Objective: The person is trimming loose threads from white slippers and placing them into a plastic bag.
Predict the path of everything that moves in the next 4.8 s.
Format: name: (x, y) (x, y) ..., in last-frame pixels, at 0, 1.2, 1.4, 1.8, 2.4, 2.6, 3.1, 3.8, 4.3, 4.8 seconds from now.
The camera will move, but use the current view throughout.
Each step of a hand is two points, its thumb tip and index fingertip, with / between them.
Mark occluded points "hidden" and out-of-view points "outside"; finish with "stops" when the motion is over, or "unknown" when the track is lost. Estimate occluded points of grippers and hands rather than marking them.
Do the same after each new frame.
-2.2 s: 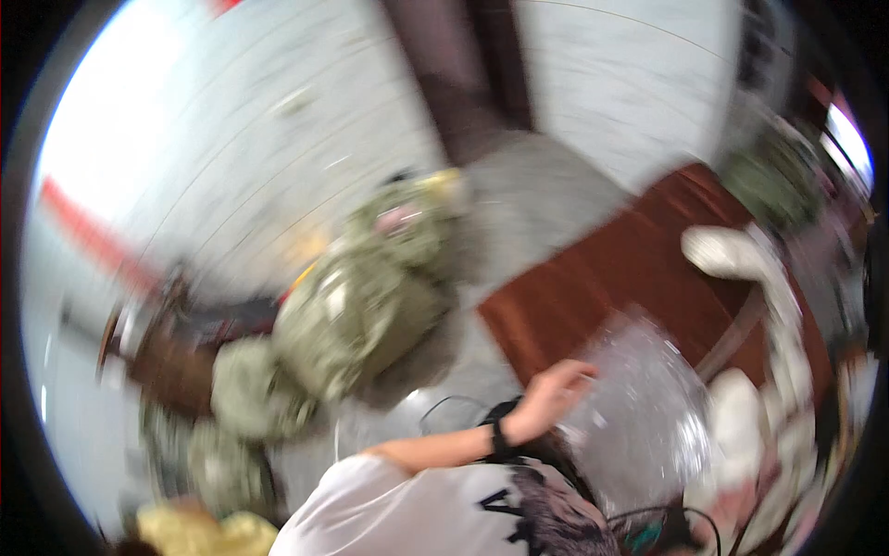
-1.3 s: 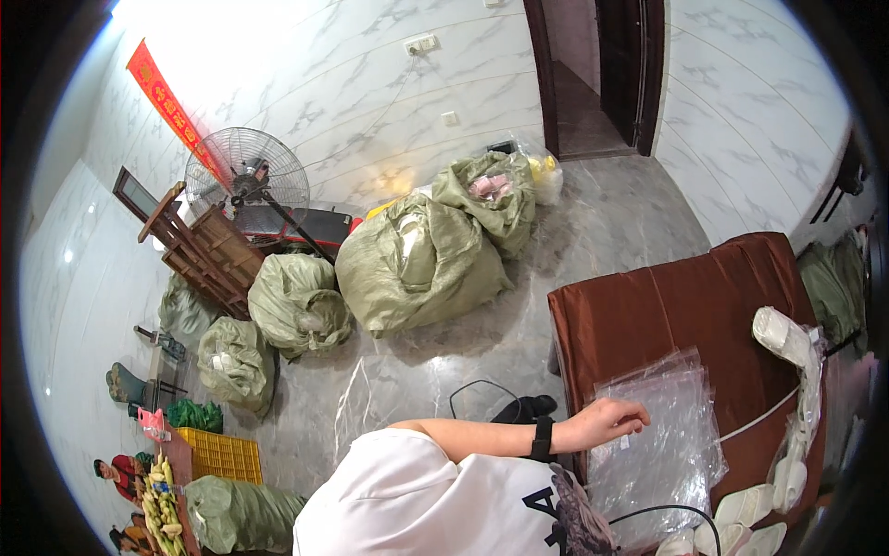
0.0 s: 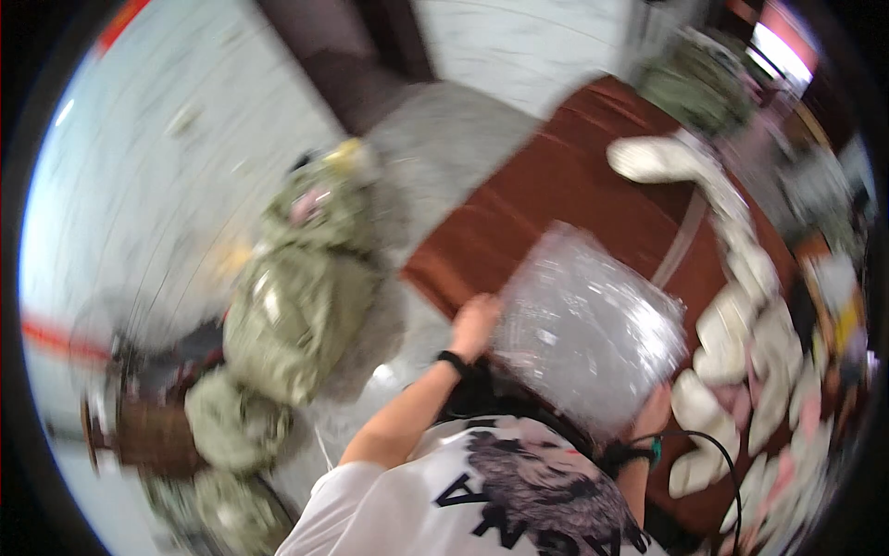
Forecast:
stack of clear plastic bags: (586, 331) (580, 332) (575, 331) (591, 334) (622, 331) (625, 338) (628, 332) (635, 335) stops
white slipper: (650, 158) (650, 158) (650, 158) (650, 158) (650, 158) (650, 158) (650, 158) (646, 164) (678, 188) (738, 285)
clear plastic bag: (658, 158) (658, 158) (658, 158) (658, 158) (658, 158) (658, 158) (658, 158) (655, 163) (684, 195) (750, 284)
left hand: (496, 310)/(490, 302) (539, 316)/(522, 312) (529, 321)/(516, 319) (519, 306)/(517, 303) (521, 290)/(523, 281) (526, 297)/(529, 291) (538, 266)/(527, 256) (610, 155)/(595, 153) (638, 175)/(642, 182) (669, 299)/(683, 286)
right hand: (651, 380)/(656, 374) (649, 387)/(650, 383) (639, 382)/(637, 374) (634, 388)/(635, 385) (636, 379)/(661, 375) (609, 399)/(633, 384) (597, 398)/(617, 378) (589, 391)/(612, 374) (593, 388)/(609, 370) (625, 379)/(653, 368)

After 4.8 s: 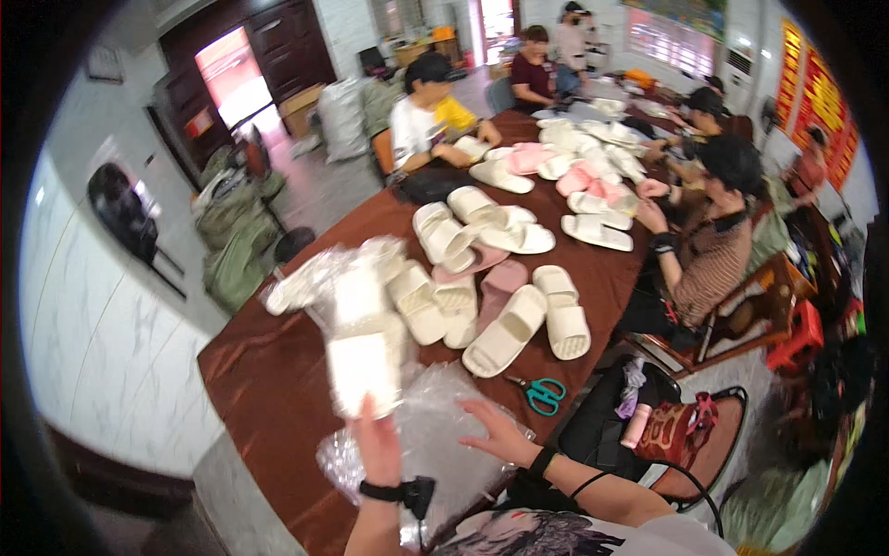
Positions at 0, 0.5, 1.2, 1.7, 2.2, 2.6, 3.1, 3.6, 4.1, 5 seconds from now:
white slipper: (364, 347) (518, 332) (513, 379) (497, 447) (461, 446) (370, 483) (318, 425) stops
white slipper: hidden (471, 305) (526, 393) (510, 467) (477, 470) (395, 492) (326, 432) hidden hidden hidden
clear plastic bag: (364, 331) (491, 322) (486, 410) (492, 466) (482, 462) (491, 426) (443, 456) (454, 470) (446, 480) (460, 482)
left hand: (383, 409)/(372, 390) (424, 430)/(411, 400) (372, 437)/(369, 418) (446, 477)/(443, 459) (407, 486)/(415, 479) (337, 521)/(344, 509) (299, 459)/(286, 456) (451, 421)/(450, 407) (366, 401)/(370, 397) (359, 463)/(340, 432)
right hand: (465, 442)/(456, 412) (547, 389)/(539, 366) (589, 384)/(572, 364) (562, 408)/(548, 390) (560, 382)/(548, 376) (585, 353)/(572, 353) (539, 376)/(527, 380) (504, 410)/(498, 420) (521, 435)/(526, 430) (503, 396)/(498, 391)

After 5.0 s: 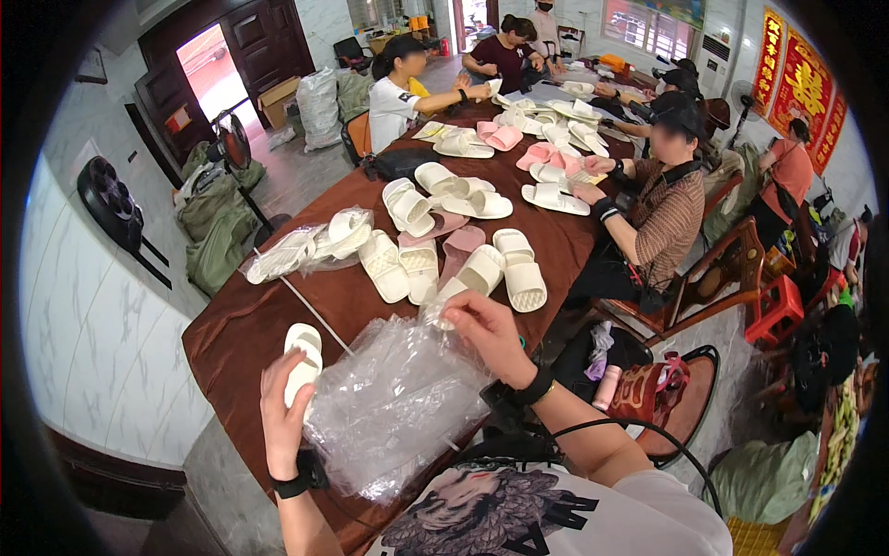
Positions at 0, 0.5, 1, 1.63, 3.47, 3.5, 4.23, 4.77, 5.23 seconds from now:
white slipper: (301, 361) (301, 361) (301, 361) (301, 361) (312, 372) (330, 383) (394, 430) (401, 430) (355, 395)
white slipper: hidden hidden hidden hidden (290, 309) (304, 313) (379, 375) (366, 396) (409, 385)
clear plastic bag: (403, 389) (398, 400) (393, 409) (381, 411) (400, 413) stops
left hand: (320, 387)/(303, 359) (313, 426)/(316, 431) (300, 449)/(314, 441) (340, 475)/(307, 470) (299, 372)/(273, 347) (315, 381)/(285, 353) (393, 434)/(361, 410) (386, 433)/(388, 417) (372, 398)/(381, 393)
right hand: (447, 318)/(443, 315) (478, 292)/(469, 299) (479, 364)/(480, 369) (479, 377)/(482, 366) (382, 336)/(376, 328) (379, 323)/(373, 316) (382, 365)/(377, 351) (386, 371)/(373, 356) (516, 329)/(514, 321)

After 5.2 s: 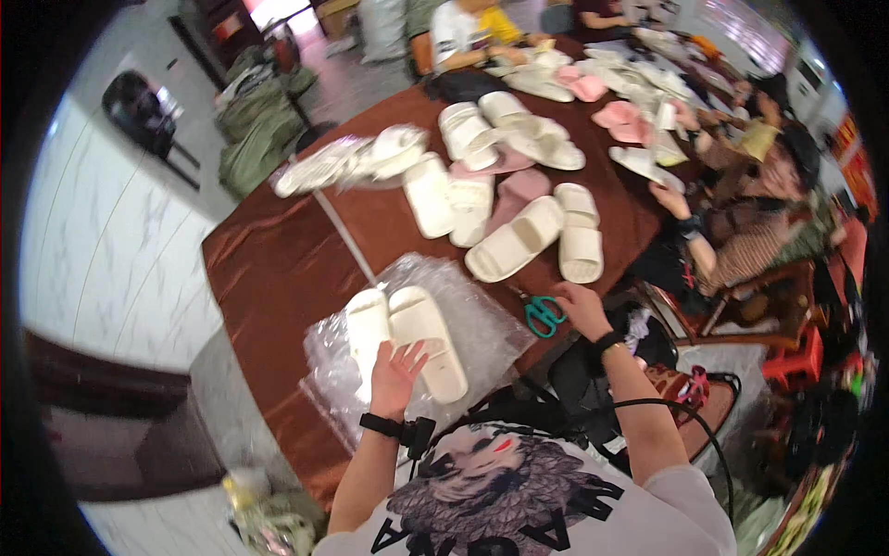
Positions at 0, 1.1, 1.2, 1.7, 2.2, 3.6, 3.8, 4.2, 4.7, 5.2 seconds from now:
white slipper: (369, 338) (379, 331) (382, 333) (376, 335) (387, 345) (387, 345) (387, 345) (387, 345) (378, 345) (370, 356)
white slipper: (428, 343) (428, 343) (428, 343) (428, 343) (428, 343) (428, 343) (428, 343) (428, 343) (432, 341) (492, 326)
teal-handled scissors: (539, 311) (472, 368) (458, 377) (427, 372) (560, 279) (548, 292) stops
left hand: (387, 344)/(398, 338) (389, 358)/(387, 352) (395, 354)/(392, 349) (393, 357)/(388, 355) (309, 412)/(307, 413) (330, 459)/(332, 458) (318, 464)/(321, 460) (276, 458)/(270, 453) (366, 346)/(356, 314) (358, 349)/(344, 320)
right hand: (558, 299)/(558, 289) (463, 383)/(455, 369) (441, 382)/(438, 378) (407, 363)/(416, 380) (540, 283)/(542, 273) (586, 324)/(580, 317) (563, 337)/(561, 327) (466, 327)/(456, 307) (434, 334)/(403, 306) (506, 333)/(538, 279)

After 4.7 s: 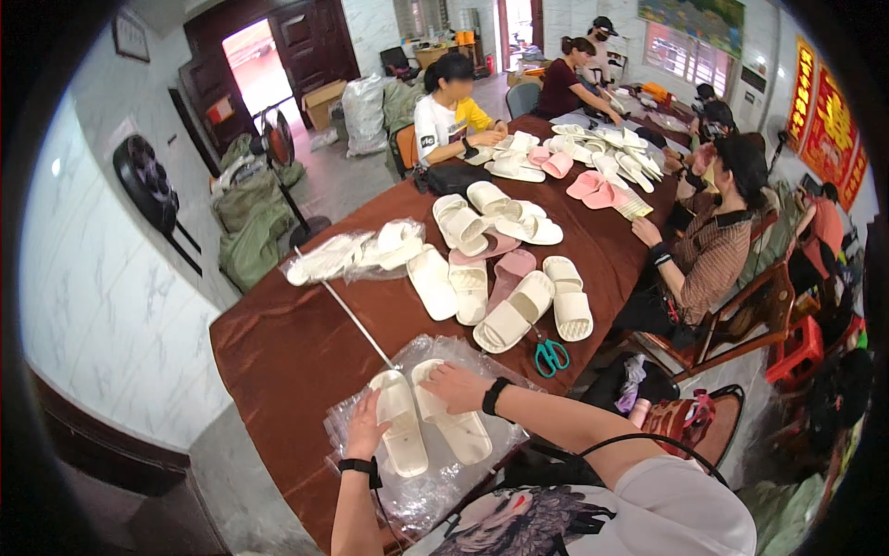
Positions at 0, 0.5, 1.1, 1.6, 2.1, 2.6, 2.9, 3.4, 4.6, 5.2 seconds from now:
white slipper: (399, 421) (394, 431) (407, 413) (438, 421) (457, 432) (547, 330) (561, 330) (568, 259) (615, 201) (615, 201)
white slipper: (451, 411) (506, 389) (498, 374) (505, 376) (496, 394) (572, 329) (587, 329) (591, 267) (583, 241) (583, 241)
clear plastic bag: (428, 438) (428, 438) (428, 438) (428, 438) (428, 438) (428, 438) (428, 438) (428, 438) (442, 424) (429, 429)
left hand: (388, 422)/(377, 393) (380, 425)/(365, 399) (385, 430)/(380, 431) (388, 439)/(370, 431) (393, 442)/(413, 414) outside outside/(199, 505) (371, 459)/(267, 373) (383, 475)/(375, 477) (421, 481)/(397, 459)
right hand: (452, 405)/(422, 383) (520, 393)/(541, 344) (497, 394)/(530, 334) (508, 395)/(536, 333) (493, 414)/(504, 361) (590, 325)/(586, 311) (603, 323)/(599, 313) (599, 257)/(607, 257) (535, 375)/(532, 370) (487, 418)/(480, 392)

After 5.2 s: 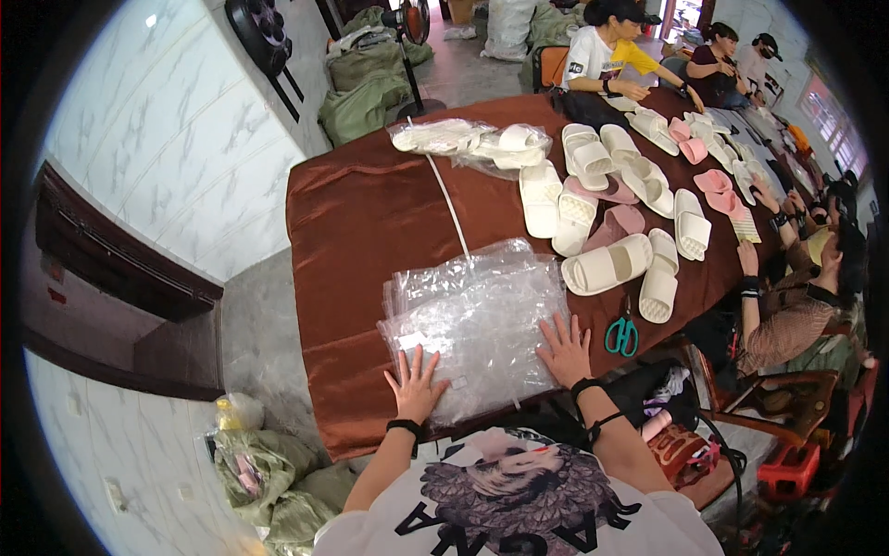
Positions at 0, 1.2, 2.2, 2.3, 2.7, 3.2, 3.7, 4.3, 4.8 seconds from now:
bagged pair of white slippers: (513, 147) (513, 147) (498, 139) (492, 148) (441, 230) (481, 254) (468, 342) stops
left hand: (448, 385)/(437, 354) (465, 312)/(463, 305) (460, 121)/(455, 121) (445, 115)/(440, 115) (393, 157)/(389, 155) (458, 283)/(460, 278) (381, 348)/(370, 337) (432, 333)/(453, 335) (430, 336)/(427, 305)
right hand: (539, 352)/(544, 323) (547, 353)/(541, 331) (543, 360)/(539, 337) (544, 360)/(541, 338) (548, 356)/(545, 342) (555, 250)/(519, 254) (568, 316)/(572, 312) (572, 322)/(573, 319) (555, 323)/(560, 316)

